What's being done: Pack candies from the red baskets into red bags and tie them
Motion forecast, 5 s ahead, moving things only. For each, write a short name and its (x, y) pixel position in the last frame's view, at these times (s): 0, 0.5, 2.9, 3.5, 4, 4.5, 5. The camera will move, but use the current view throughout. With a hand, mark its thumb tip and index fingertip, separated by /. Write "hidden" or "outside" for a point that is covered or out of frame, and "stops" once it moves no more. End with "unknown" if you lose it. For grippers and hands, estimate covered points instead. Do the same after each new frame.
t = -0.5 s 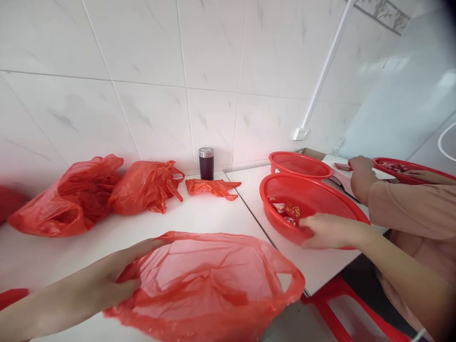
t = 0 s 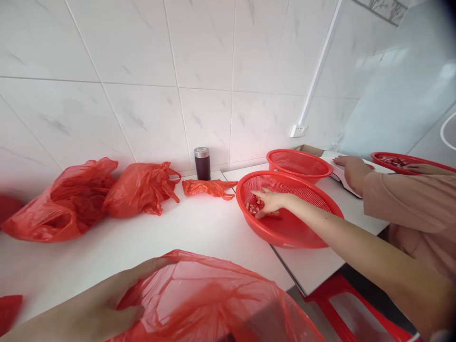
red plastic bag: hidden hidden (180, 288) (136, 256) (113, 307) (113, 304) (136, 282)
handful of wrapped candies: (256, 205) (258, 206) (171, 283) hidden hidden hidden hidden
right hand: (255, 218)/(252, 190) (261, 215)/(257, 207) (211, 262)/(213, 248) (225, 176)/(213, 185) (156, 185)/(124, 195) (131, 239)/(130, 229) (134, 222)/(119, 211)

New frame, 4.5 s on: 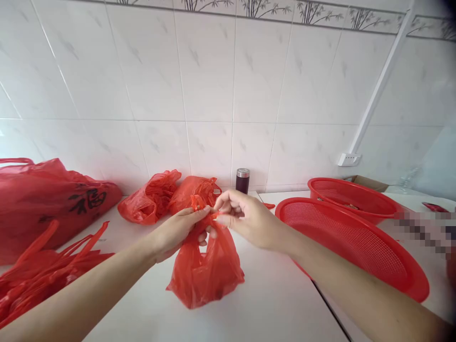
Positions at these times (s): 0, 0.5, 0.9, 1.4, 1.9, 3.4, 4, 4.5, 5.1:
red plastic bag: (205, 263) (204, 262) (209, 271) (201, 268) (203, 265) (200, 277) (151, 286) (99, 296) (99, 296)
red plastic bag: (247, 206) (247, 206) (247, 206) (247, 206) (247, 206) (247, 206) (247, 206) (235, 208) (232, 239)
left hand: (212, 209)/(211, 229) (190, 228)/(204, 229) (181, 238)/(187, 248) (197, 237)/(207, 238) (182, 252)/(198, 242) (201, 256)/(204, 249) unknown
right hand: (218, 223)/(217, 217) (208, 216)/(199, 207) (226, 222)/(232, 233) (210, 245)/(222, 239) (225, 250)/(230, 246) (223, 250)/(232, 247) (233, 233)/(233, 230) (237, 212)/(233, 209) (228, 210)/(222, 202)

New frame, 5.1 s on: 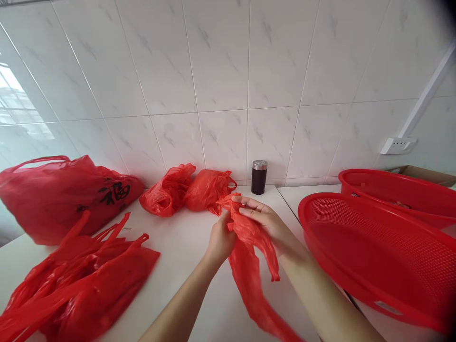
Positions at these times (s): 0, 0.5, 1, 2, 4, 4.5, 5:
red plastic bag: (248, 242) (261, 236) (256, 250) (233, 256) (349, 292) (303, 317) (264, 309)
red plastic basket: (403, 196) (403, 196) (403, 196) (403, 196) (392, 154) (306, 228) (321, 232)
red and orange candy packets: hidden hidden hidden hidden (386, 155) (313, 227) (306, 239)
dark red candy packets: hidden hidden hidden hidden (380, 173) (331, 262) (329, 266)
small red candy packet: hidden hidden hidden hidden (406, 179) (355, 250) hidden
left hand: (239, 225)/(241, 217) (252, 244)/(253, 239) (245, 239)/(242, 249) (190, 256)/(188, 251) (349, 292)/(357, 277) (263, 271)/(263, 272) unknown
right hand: (243, 207)/(236, 198) (259, 194)/(257, 190) (271, 192)/(273, 193) (280, 234)/(280, 224) (448, 199)/(443, 192) (421, 275)/(412, 269) (372, 306)/(363, 285)

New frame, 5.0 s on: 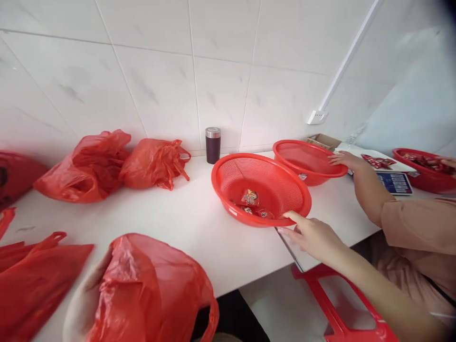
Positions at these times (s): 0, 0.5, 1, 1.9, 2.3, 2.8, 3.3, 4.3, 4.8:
red plastic bag: (205, 267) (170, 272) (177, 278) (152, 259) (173, 259) (178, 260) (173, 261) (172, 257) (165, 256)
red and orange candy packets: (249, 198) (251, 196) (252, 195) (174, 249) (177, 259) (183, 255) (185, 256) (185, 256) (188, 253)
dark red candy packets: (264, 214) hidden hidden hidden hidden hidden (242, 190) (168, 258) (169, 258)
right hand: (286, 232)/(283, 220) (255, 213)/(243, 195) (252, 199)/(249, 194) (180, 268)/(165, 252) (220, 220)/(212, 208) (251, 205)/(250, 194) (242, 195)/(240, 193) unknown

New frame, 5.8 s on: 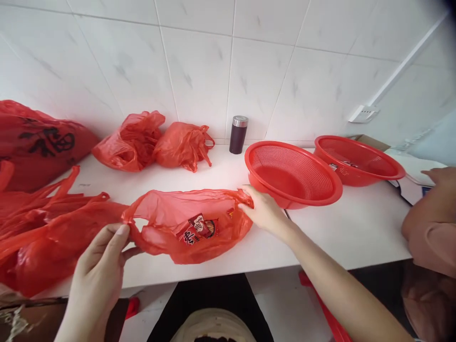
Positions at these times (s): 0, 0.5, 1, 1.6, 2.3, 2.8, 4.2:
red plastic bag: (192, 224) (211, 183) (203, 183) (179, 217) (178, 209) (194, 211) (202, 190)
left hand: (128, 223)/(130, 231) (156, 110)/(144, 126) unknown
right hand: (242, 202)/(238, 187) (267, 127)/(261, 126) (258, 112)/(259, 109) (168, 129)/(174, 125) (191, 153)/(181, 152) (212, 163)/(216, 171) (224, 176)/(225, 177)

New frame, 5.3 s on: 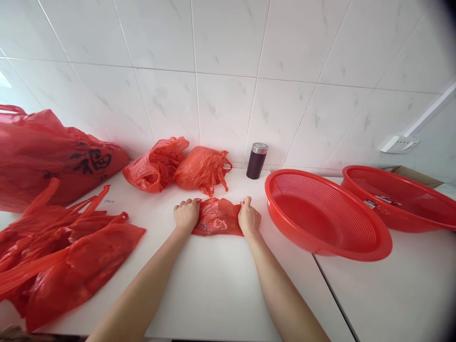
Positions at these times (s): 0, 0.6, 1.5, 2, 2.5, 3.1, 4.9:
red plastic bag: (218, 218) (213, 217) outside hidden outside outside hidden
left hand: (198, 202)/(198, 202) (186, 189)/(188, 184) (29, 178)/(36, 176) unknown
right hand: (244, 205)/(243, 204) (248, 200)/(247, 199) (245, 204)/(248, 199) outside outside outside outside

